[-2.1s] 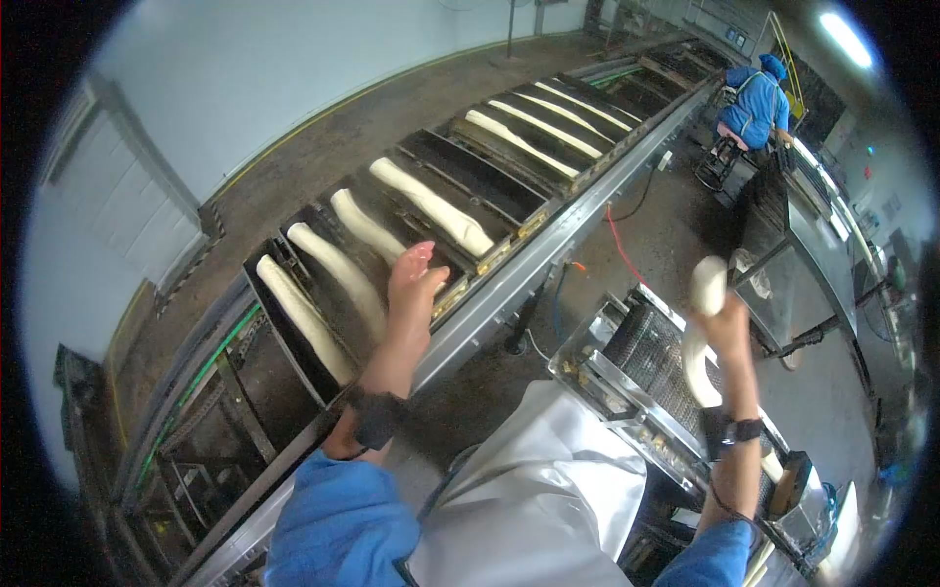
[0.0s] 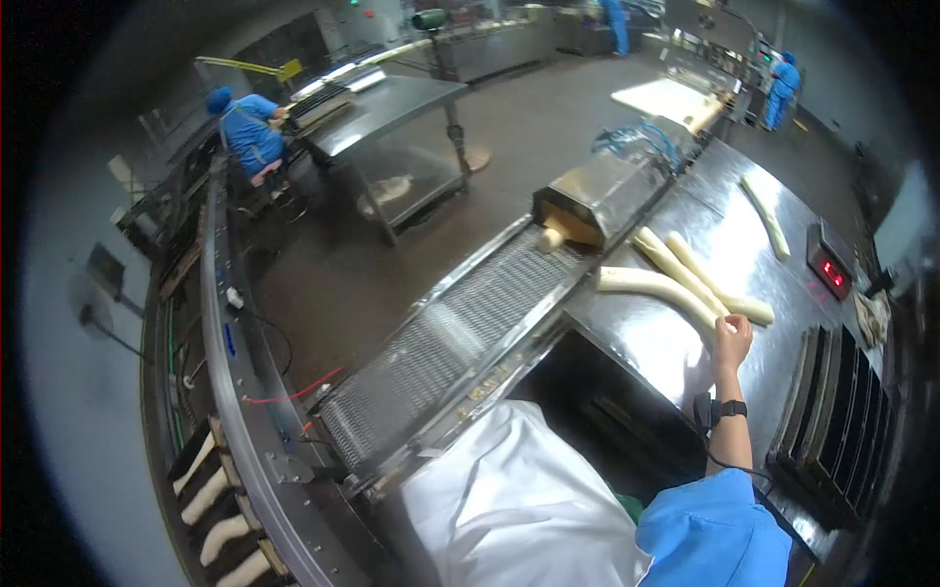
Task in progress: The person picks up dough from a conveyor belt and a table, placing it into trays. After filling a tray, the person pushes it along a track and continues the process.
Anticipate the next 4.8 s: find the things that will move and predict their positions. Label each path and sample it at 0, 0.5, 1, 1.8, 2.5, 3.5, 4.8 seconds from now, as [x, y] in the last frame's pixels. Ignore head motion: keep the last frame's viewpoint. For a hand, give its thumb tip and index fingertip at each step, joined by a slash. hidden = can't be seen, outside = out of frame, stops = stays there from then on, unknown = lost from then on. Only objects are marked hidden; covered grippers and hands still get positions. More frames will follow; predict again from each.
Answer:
bunch of three dough logs: hidden hidden [677, 277] [740, 308] [705, 340] [701, 313] [671, 292]
dough log: [552, 238] [552, 238] [552, 238] [552, 238] [445, 325] [364, 403] [172, 479]

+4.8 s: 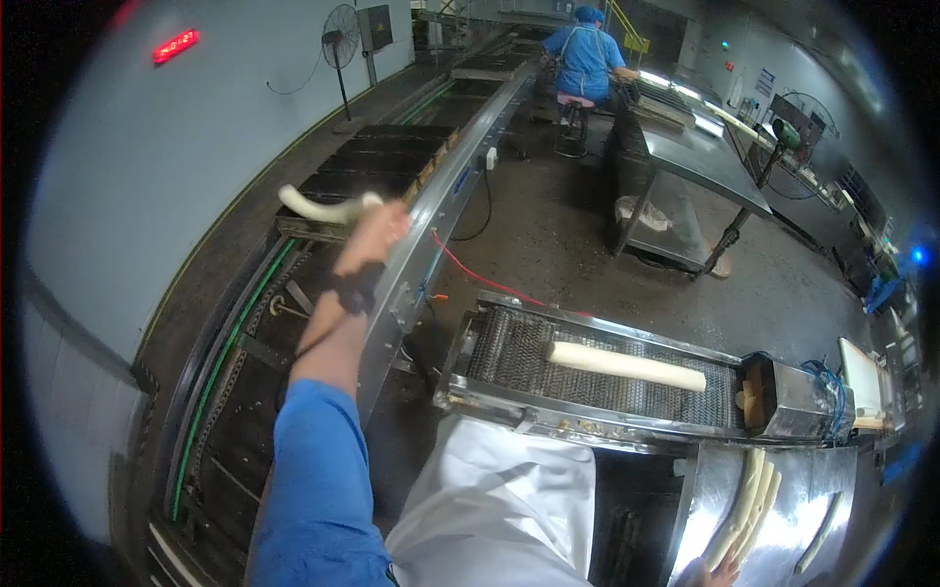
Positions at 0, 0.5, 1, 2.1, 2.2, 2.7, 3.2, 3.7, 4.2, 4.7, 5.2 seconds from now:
bunch of three dough logs: [749, 508] [749, 503] [744, 504] [260, 237] [236, 235] [210, 327] [210, 327] [210, 327] hidden hidden hidden
dough log: [329, 210] [217, 372] [217, 372] [217, 372] [217, 372] [217, 372] [217, 372] [217, 372] hidden hidden hidden
dough log: [626, 365] [590, 365] [512, 351] [249, 325] [244, 333] [220, 368] [220, 368] [220, 368] hidden hidden hidden
dough log: hidden [727, 407] [727, 407] [727, 407] [727, 407] [727, 407] [536, 379] [692, 375] [799, 542] stops
dough log: hidden hidden hidden hidden hidden hidden [706, 402] [706, 402] [706, 402] [706, 402] [661, 376]
left hand: [401, 210]/[406, 209] [567, 380]/[571, 358] [489, 348]/[488, 344] [275, 316]/[277, 303] [264, 325]/[266, 313] [263, 313]/[253, 304] [254, 344]/[249, 353] [344, 352]/[336, 330] [428, 330]/[430, 312] [383, 337]/[390, 318] [385, 330]/[387, 318]
right hand: [698, 564]/[734, 547] [695, 561]/[734, 535] [699, 549]/[739, 531] [405, 153]/[399, 145] [317, 148]/[315, 139] [524, 355]/[525, 330] [521, 376]/[535, 357] [734, 376]/[721, 365] [723, 567]/[718, 558] [676, 430]/[686, 418] [565, 371]/[572, 353]

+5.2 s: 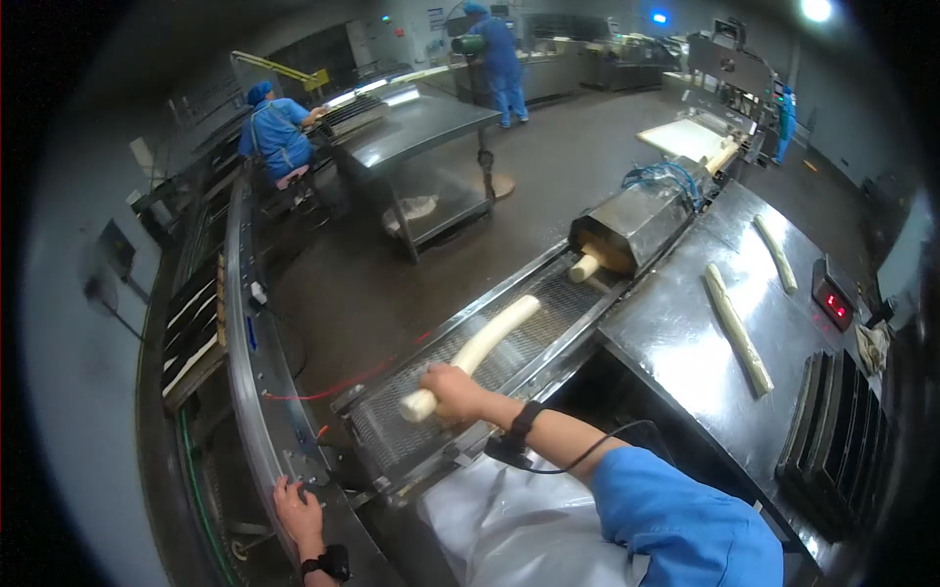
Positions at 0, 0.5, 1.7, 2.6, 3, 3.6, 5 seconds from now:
dough log: [473, 352] [705, 321] stops
dough log: [585, 267] [585, 267] [551, 294] [724, 330] [702, 311] [689, 322] [712, 324]
dough log: hidden hidden hidden [563, 277] [563, 277] [563, 277] [697, 341]
left hand: [306, 498]/[298, 489] [308, 494]/[300, 482] [304, 492]/[297, 488] [319, 523]/[309, 509] [322, 522]/[310, 510] [308, 496]/[297, 485] [302, 481]/[293, 472]
right hand: [437, 400]/[428, 384] [712, 377]/[718, 373] [527, 341]/[525, 319] [766, 360]/[792, 360] [727, 345]/[747, 327] [712, 356]/[742, 333] [719, 389]/[726, 382]

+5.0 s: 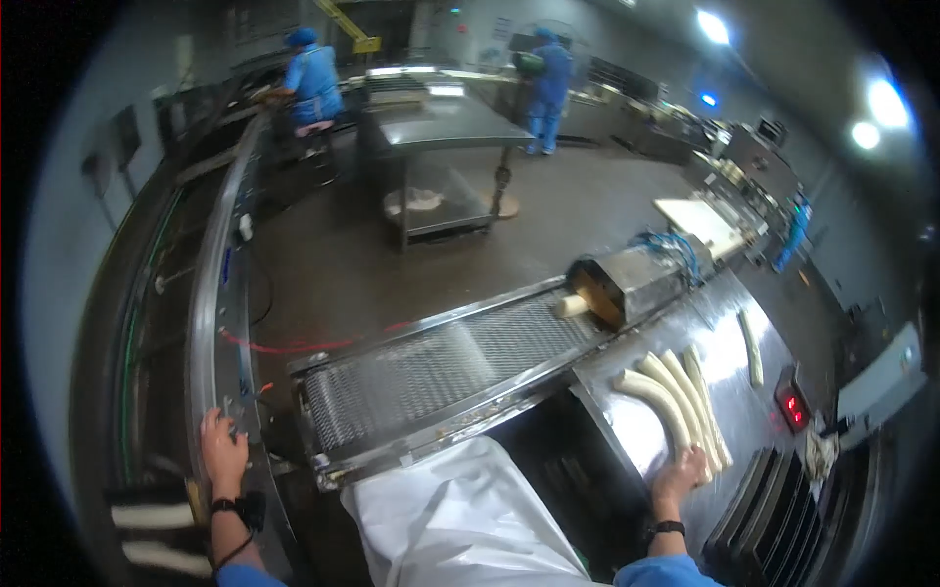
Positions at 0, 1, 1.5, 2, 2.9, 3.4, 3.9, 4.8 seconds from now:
dough log: [707, 404] [707, 404] [707, 404] [707, 404] [719, 402] [712, 381] [705, 391] [705, 391]
dough log: [573, 305] [573, 305] [527, 315] [534, 332] [656, 405] stops
dough log: hidden hidden hidden hidden [546, 319] [546, 319] [546, 319] [462, 351]
left hand: [238, 437]/[231, 425] [234, 439]/[228, 427] [235, 437]/[228, 425] [236, 436]/[230, 425] [233, 446]/[228, 434] [238, 449]/[231, 436] [238, 447]/[232, 434] [412, 381]/[398, 365]
right hand: [673, 456]/[681, 451] [605, 381]/[629, 365] [484, 359]/[475, 329] [546, 359]/[558, 339] [724, 449]/[732, 456] [705, 407]/[716, 413] [671, 437]/[697, 415] [652, 483]/[673, 447]

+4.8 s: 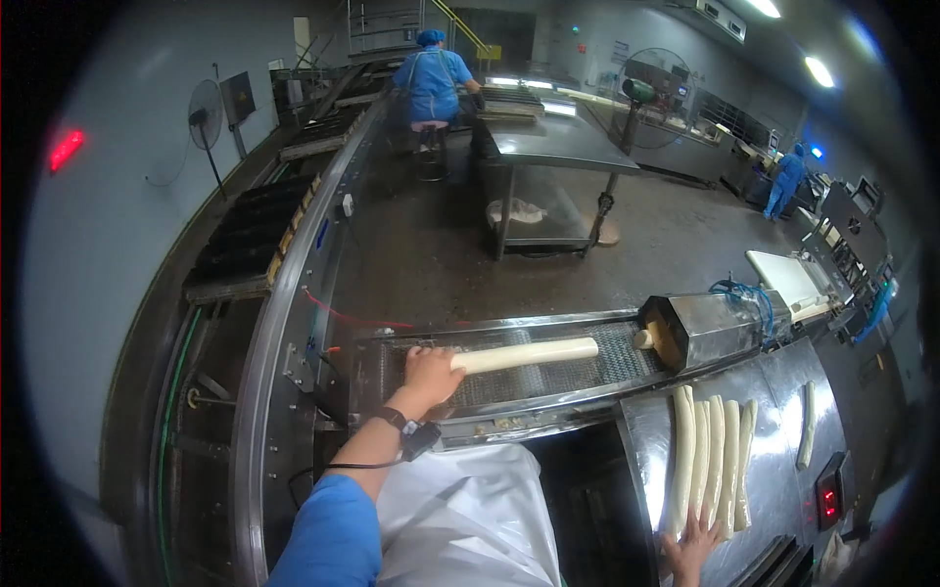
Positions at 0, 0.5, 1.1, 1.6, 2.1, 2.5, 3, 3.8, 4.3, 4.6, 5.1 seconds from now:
dough log: [715, 461] [715, 461] [715, 461] [652, 467] [142, 309] [177, 373] [177, 373] [159, 371] [149, 299] [173, 321] [178, 318]
dough log: [701, 461] [701, 461] [701, 461] [620, 468] [183, 312] [162, 404] stops
dough log: [683, 461] [683, 461] [683, 461] [609, 476] [163, 343] [149, 437] stops
dough log: [514, 355] [465, 394] [199, 341] [168, 391] [139, 476] stops
dough log: [642, 339] [642, 339] [642, 339] [642, 339] [642, 339] [642, 339] [466, 308] [199, 310] stops
dough log: hidden hidden hidden hidden hidden hidden [628, 304] [628, 304] [628, 304] [628, 304] [499, 216]
left hand: [460, 371]/[453, 355] [425, 415]/[421, 391] [241, 316]/[239, 304] [193, 360]/[195, 373] [195, 404]/[176, 409] [201, 433]/[178, 427] [180, 429]/[176, 437] [183, 359]/[174, 363] [161, 350]/[155, 322] [178, 323]/[167, 327] [184, 298]/[175, 299]
right hand: [659, 537]/[694, 507] [658, 521]/[684, 490] [658, 508]/[675, 498] [628, 448]/[629, 432] [205, 202]/[212, 179] [402, 373]/[399, 346] [377, 313]/[381, 298] [397, 239]/[388, 228] [389, 205]/[381, 202] [425, 217]/[422, 214] [453, 222]/[455, 211]

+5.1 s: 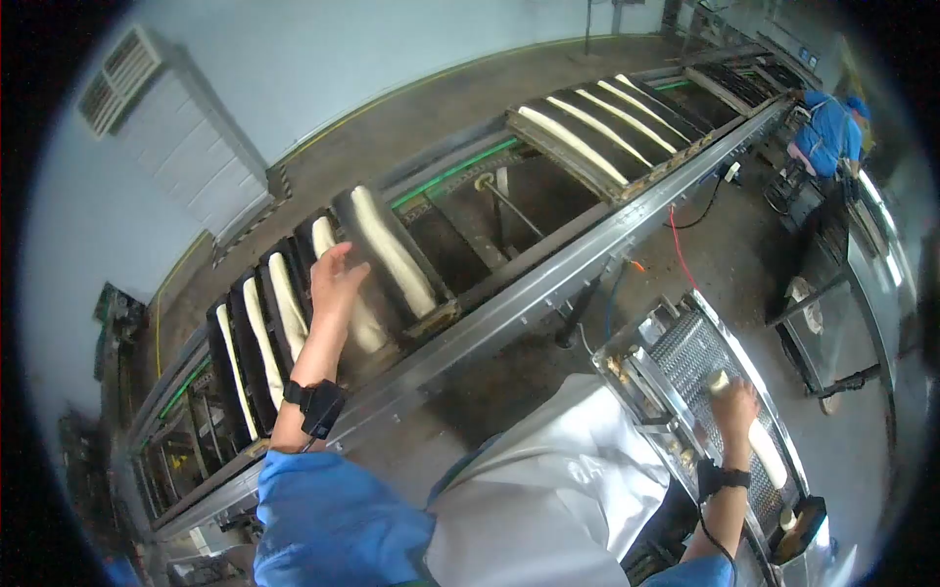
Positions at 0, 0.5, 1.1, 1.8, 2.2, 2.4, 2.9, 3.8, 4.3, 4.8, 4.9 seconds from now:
dough log: [752, 430] [804, 516] outside stops
dough log: [789, 519] [789, 519] [789, 519] [815, 530] outside hidden hidden hidden hidden hidden hidden
dough log: hidden hidden hidden hidden hidden hidden hidden [822, 531] outside outside outside
left hand: [363, 264]/[354, 250] [618, 272]/[632, 260] [656, 249]/[667, 237] [654, 264]/[664, 254] [648, 256]/[657, 246] [648, 255]/[658, 247] [654, 258]/[664, 247] [663, 257]/[672, 250] [662, 257]/[671, 250] [658, 262]/[670, 253] [654, 262]/[667, 253]
right hand: [720, 397]/[734, 388] [790, 571]/[794, 579] outside [791, 558]/[808, 555] outside outside outside [795, 498]/[815, 478] outside unknown

